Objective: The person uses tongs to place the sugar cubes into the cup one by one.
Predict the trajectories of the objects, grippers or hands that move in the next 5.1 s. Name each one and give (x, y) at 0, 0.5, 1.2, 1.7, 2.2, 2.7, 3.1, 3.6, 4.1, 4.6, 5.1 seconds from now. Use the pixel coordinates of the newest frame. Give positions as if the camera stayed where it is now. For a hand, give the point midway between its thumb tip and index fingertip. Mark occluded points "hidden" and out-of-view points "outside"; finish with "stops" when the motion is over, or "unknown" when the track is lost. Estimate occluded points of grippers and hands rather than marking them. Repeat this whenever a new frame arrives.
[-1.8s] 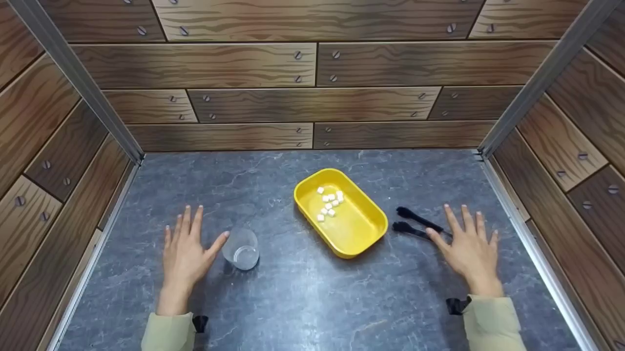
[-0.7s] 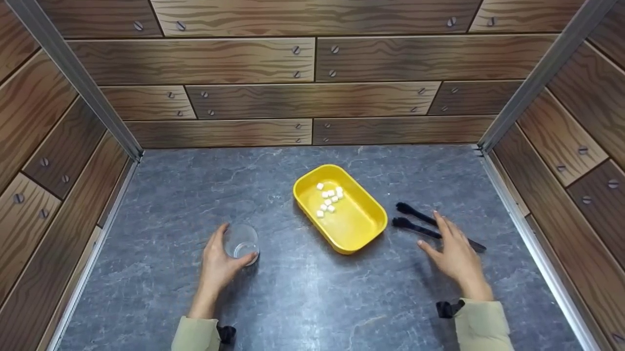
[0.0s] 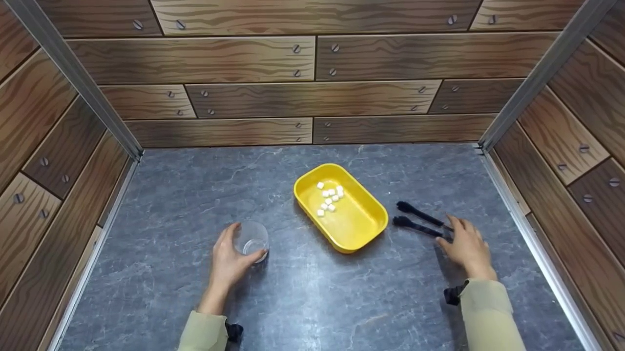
black tongs: (432, 224) (434, 226) (433, 228) (431, 232) (430, 232) (431, 228) (432, 221) (423, 209) (406, 205) (387, 210) (370, 215)
right hand: (447, 229) (451, 235) (446, 241) (445, 248) (444, 248) (448, 238) (448, 234) (443, 224) (427, 219) (408, 223) (390, 227)

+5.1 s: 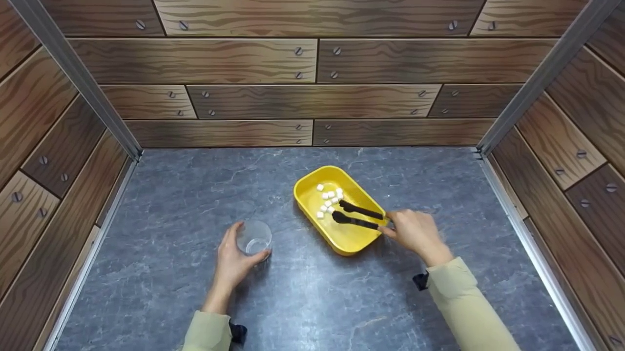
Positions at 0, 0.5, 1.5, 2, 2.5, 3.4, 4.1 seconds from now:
black tongs: (370, 217) (362, 216) (360, 217) (362, 216) (364, 213) (326, 218) (295, 228)
right hand: (390, 229) (382, 227) (379, 228) (381, 227) (385, 223) (354, 231) (326, 236)

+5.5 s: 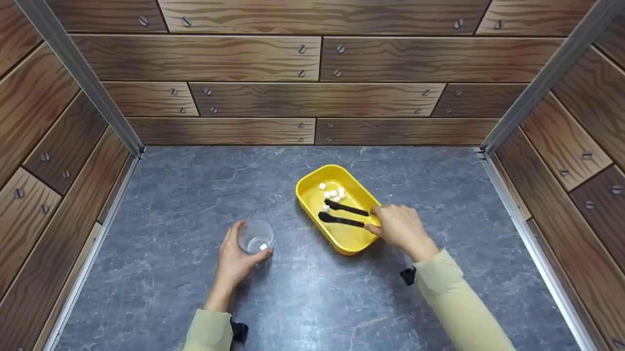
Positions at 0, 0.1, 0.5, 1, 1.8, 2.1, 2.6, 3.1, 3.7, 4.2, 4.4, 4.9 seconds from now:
black tongs: (353, 215) (353, 217) (353, 219) (351, 221) (350, 218) (351, 219) (353, 218) (355, 217) (342, 216) (314, 224) (306, 228) (304, 217)
white sugar cube: (322, 214) (322, 214) (322, 214) (322, 214) hidden hidden hidden hidden hidden (275, 219) (266, 222) (251, 247)
right hand: (376, 225) (376, 228) (375, 230) (373, 230) (372, 229) (373, 229) (376, 231) (380, 230) (370, 229) (346, 237) (337, 239) (333, 230)

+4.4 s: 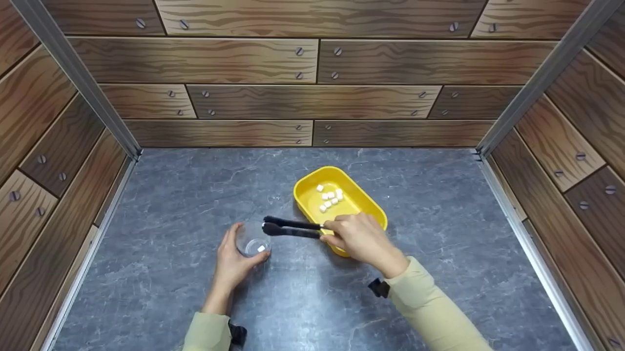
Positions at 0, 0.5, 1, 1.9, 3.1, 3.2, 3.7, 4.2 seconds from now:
black tongs: (304, 229) (302, 218) (339, 204) (352, 211) (348, 217) stops
white sugar cube: (264, 224) (249, 249) hidden hidden hidden hidden hidden hidden
right hand: (335, 240) (331, 231) (365, 218) (372, 221) (369, 227) stops

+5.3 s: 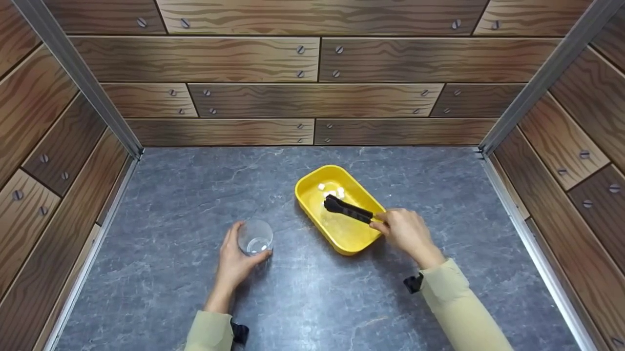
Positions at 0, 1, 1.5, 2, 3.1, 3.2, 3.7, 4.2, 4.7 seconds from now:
black tongs: (358, 213) (332, 214) (310, 224) (303, 227) (347, 207) (349, 206) (358, 207) stops
white sugar cube: hidden (291, 205) (269, 220) (263, 241) stops
right hand: (379, 225) (357, 229) (341, 240) (333, 241) (371, 219) stops

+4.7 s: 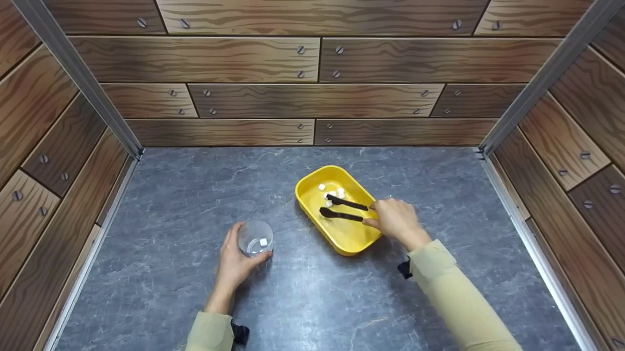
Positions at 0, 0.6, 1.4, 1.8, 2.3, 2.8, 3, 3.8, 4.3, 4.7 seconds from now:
black tongs: (355, 211) (353, 211) (353, 211) (354, 212) (356, 212) (358, 210) (358, 209) (319, 223) (301, 228) (316, 221)
right hand: (374, 221) (373, 223) (374, 224) (375, 225) (377, 226) (377, 223) (377, 223) (345, 239) (333, 245) (342, 236)

